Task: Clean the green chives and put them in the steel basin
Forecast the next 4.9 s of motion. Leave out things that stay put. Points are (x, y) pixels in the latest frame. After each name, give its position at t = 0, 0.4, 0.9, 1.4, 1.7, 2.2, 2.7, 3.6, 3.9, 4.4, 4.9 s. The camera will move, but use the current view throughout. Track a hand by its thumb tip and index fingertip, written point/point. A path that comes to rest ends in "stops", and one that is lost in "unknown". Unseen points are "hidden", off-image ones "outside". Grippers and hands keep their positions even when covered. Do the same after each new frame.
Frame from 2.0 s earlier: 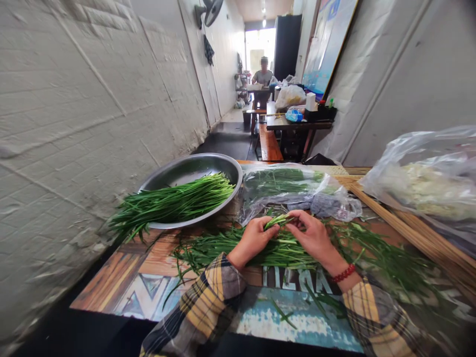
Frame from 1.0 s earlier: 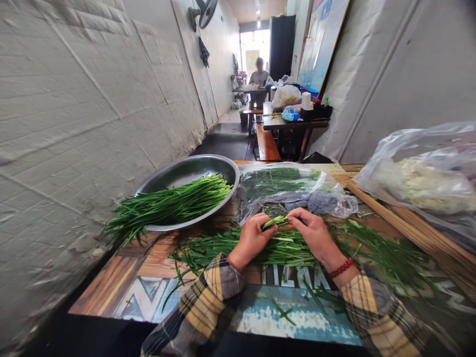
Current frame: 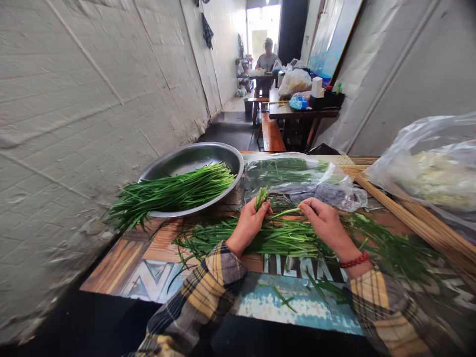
bunch of green chives: (260, 202) (271, 211) (270, 211) (271, 214) (270, 211) stops
left hand: (271, 203)/(270, 210) (285, 216)/(277, 227) (285, 216)/(280, 222) (286, 218)/(280, 224) (285, 217)/(280, 221) (284, 219)/(280, 222) (283, 212)/(275, 224) (284, 218)/(280, 221) stops
right hand: (300, 205)/(299, 212) (299, 205)/(299, 213) (289, 213)/(288, 217) (301, 202)/(298, 207) (296, 207)/(294, 209) (305, 200)/(303, 205) (291, 212)/(290, 211) (294, 210)/(291, 210) (287, 211)/(287, 215) (295, 204)/(294, 209) (296, 208)/(293, 211)

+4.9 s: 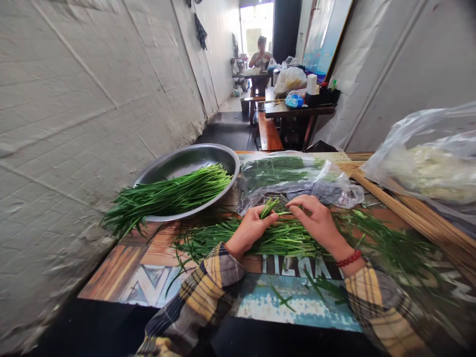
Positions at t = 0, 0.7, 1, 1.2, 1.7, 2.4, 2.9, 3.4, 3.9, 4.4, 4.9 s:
bunch of green chives: (266, 210) (267, 211) (266, 209) (266, 209) (266, 209) (266, 209) (267, 211) (266, 211) (265, 210) (264, 209) (274, 214)
right hand: (293, 207)/(290, 211) (288, 210)/(288, 214) (289, 208)/(290, 215) (301, 200)/(299, 207) (286, 213)/(287, 218) (299, 201)/(298, 206) (286, 214)/(287, 216) (288, 216)/(288, 220) (300, 205)/(300, 209) (300, 203)/(295, 206) (297, 205)/(292, 207)

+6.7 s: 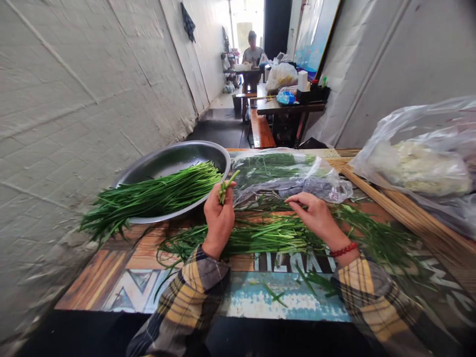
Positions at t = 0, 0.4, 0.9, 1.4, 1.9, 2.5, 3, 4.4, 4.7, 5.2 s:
bunch of green chives: hidden (241, 196) (247, 203) (255, 208) (253, 208) (263, 212) (249, 202) (260, 211) stops
right hand: (291, 203)/(286, 204) (279, 212)/(276, 214) (278, 211)/(276, 213) (282, 203)/(281, 205) (278, 209)/(277, 209) (281, 206)/(279, 208) (284, 215)/(286, 220) (276, 211)/(276, 201) (292, 198)/(292, 193) (280, 208)/(279, 212)

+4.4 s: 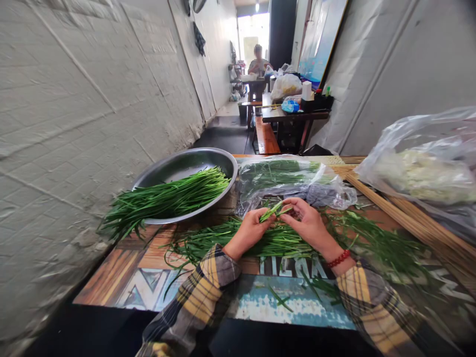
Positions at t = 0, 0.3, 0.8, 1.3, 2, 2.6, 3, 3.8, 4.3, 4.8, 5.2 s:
left hand: (279, 216)/(272, 226) (276, 213)/(267, 225) (277, 216)/(267, 227) (272, 220)/(271, 225) (277, 218)/(277, 224) (273, 210)/(271, 216) (272, 209)/(271, 216) (280, 219)/(278, 220) (276, 213)/(272, 218) (279, 219)/(275, 226) (279, 217)/(273, 225)
right hand: (282, 216)/(281, 206) (298, 203)/(297, 199) (286, 213)/(285, 217) (292, 205)/(291, 211) (296, 206)/(291, 205) (297, 221)/(299, 227) (306, 230)/(306, 232) (288, 212)/(287, 208) (286, 213)/(286, 207) (285, 212)/(282, 213) (295, 205)/(288, 210)

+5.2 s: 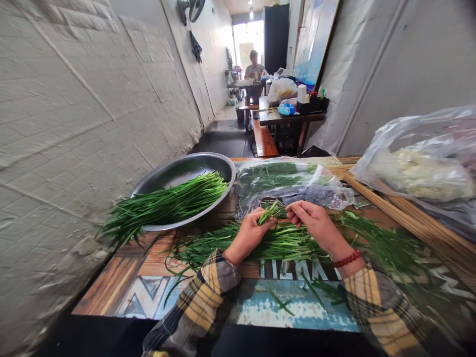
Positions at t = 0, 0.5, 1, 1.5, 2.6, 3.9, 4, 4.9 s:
bunch of green chives: (266, 216) (261, 212) (268, 218) (265, 218) (264, 213) (271, 205) (287, 219) (345, 200)
left hand: (277, 219)/(272, 227) (276, 215)/(278, 225) (280, 222)/(276, 231) (279, 219)/(276, 229) (275, 216)/(271, 226) (268, 214)/(269, 213) (283, 222)/(285, 219) (222, 218)/(227, 204)
right hand: (293, 206)/(286, 212) (289, 221)/(287, 224) (283, 214)/(284, 223) (283, 216)/(280, 212) (287, 221)/(282, 193) (270, 249)/(264, 212) (285, 241)/(268, 211) (456, 171)/(437, 168)

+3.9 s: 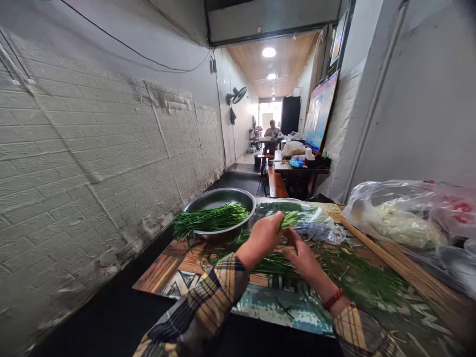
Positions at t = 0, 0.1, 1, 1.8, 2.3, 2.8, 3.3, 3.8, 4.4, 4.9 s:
bunch of green chives: (283, 222) (292, 232) (329, 225) (331, 228) (327, 240) (350, 238) (350, 239) (348, 240) (333, 241) (329, 242)
left hand: (281, 227)/(282, 227) (290, 236)/(291, 235) (247, 233)/(251, 225) (266, 231)/(272, 230) (289, 245)/(286, 259) (275, 240)/(273, 250) (304, 250)/(311, 248) (291, 243)/(293, 252) (295, 249)/(320, 277) (298, 266)/(300, 278)
right hand: (281, 249)/(278, 229) (290, 240)/(281, 226) (383, 212)/(365, 207) (392, 203)/(371, 199) (389, 203)/(376, 205) (428, 189)/(417, 202) (424, 190)/(420, 201) (418, 191)/(413, 202) (394, 194)/(390, 203) (392, 195)/(390, 204)

